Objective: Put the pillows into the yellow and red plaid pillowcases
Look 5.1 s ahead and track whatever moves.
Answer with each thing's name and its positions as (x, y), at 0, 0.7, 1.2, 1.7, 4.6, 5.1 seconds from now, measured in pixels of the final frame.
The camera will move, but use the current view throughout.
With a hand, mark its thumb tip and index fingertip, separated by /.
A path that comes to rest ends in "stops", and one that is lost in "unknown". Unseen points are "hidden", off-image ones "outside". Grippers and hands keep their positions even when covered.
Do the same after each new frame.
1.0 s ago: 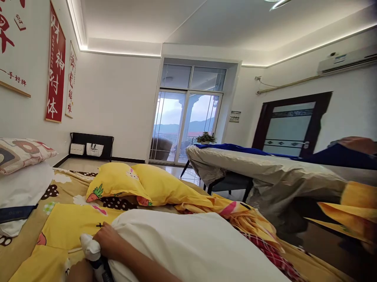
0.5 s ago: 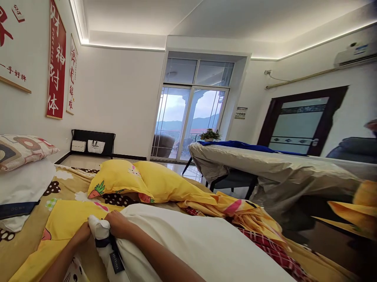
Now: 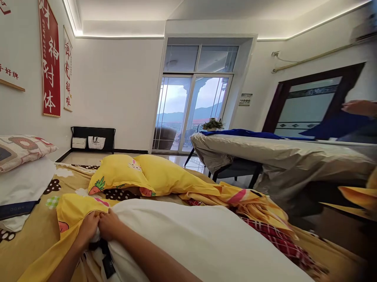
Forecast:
white pillow: (197, 241) (194, 246) (191, 237) (194, 244) hidden (172, 241)
yellow pillowcase: (68, 223) (64, 230) (71, 222) (73, 222) (80, 249) (78, 232)
left hand: (98, 217)/(100, 212) (100, 231)/(103, 218) (100, 216)/(103, 215) (104, 212)/(108, 213) outside outside
right hand: (99, 235)/(96, 225) (118, 226)/(113, 205) (112, 237)/(108, 230) (113, 225)/(107, 219) unknown

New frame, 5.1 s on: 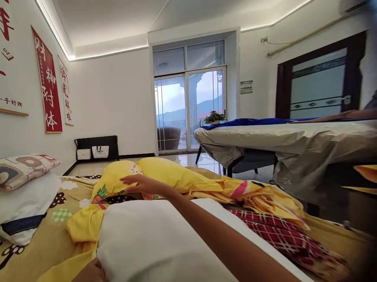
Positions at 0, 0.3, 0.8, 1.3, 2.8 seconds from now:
white pillow: (168, 241) (185, 236) (191, 239) (179, 244) hidden
yellow pillowcase: (80, 239) (80, 226) (86, 224) (75, 222) (75, 228)
left hand: outside (102, 258)/(99, 260) (103, 204)/(107, 200) (102, 216)/(105, 214) (89, 238)/(96, 232)
right hand: (126, 198)/(121, 186) (122, 242)/(121, 226) (121, 249)/(118, 240) (108, 229)/(106, 219) unknown

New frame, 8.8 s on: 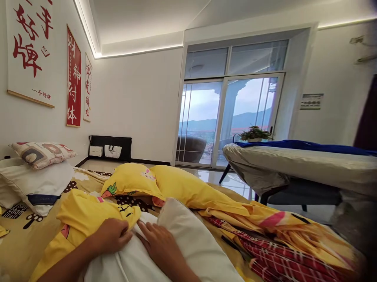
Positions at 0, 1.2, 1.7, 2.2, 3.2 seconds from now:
white pillow: (174, 249) (185, 228) stops
yellow pillowcase: (82, 223) (97, 224) (93, 221) (103, 221) (106, 226)
left hand: (132, 234)/(128, 238) (61, 185)/(65, 191) (65, 182)/(64, 188) unknown
right hand: (142, 233)/(136, 227) (106, 185)/(103, 180) (99, 191)/(111, 196) (114, 182)/(124, 189) (122, 197)/(134, 199)

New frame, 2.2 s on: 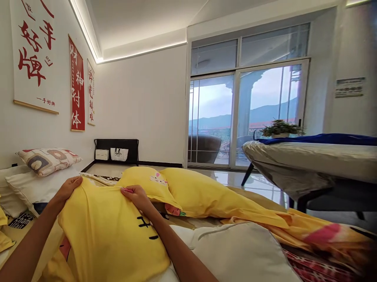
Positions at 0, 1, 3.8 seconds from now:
white pillow: (215, 255) (215, 255) (145, 261)
yellow pillowcase: (109, 235) (113, 242) (69, 218)
right hand: (120, 190)/(131, 198) (129, 207)/(143, 210) (205, 239)/(198, 225)

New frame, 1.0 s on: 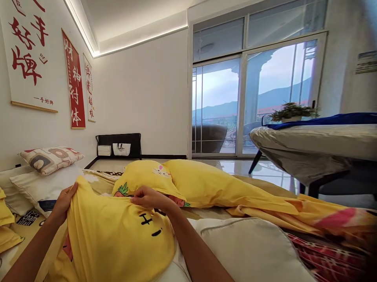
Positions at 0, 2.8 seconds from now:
white pillow: (221, 252) (148, 252)
yellow pillowcase: (115, 235) (73, 214)
left hand: (77, 181)/(83, 186) (60, 205)/(58, 216)
right hand: (131, 201)/(144, 203) (209, 228)/(202, 215)

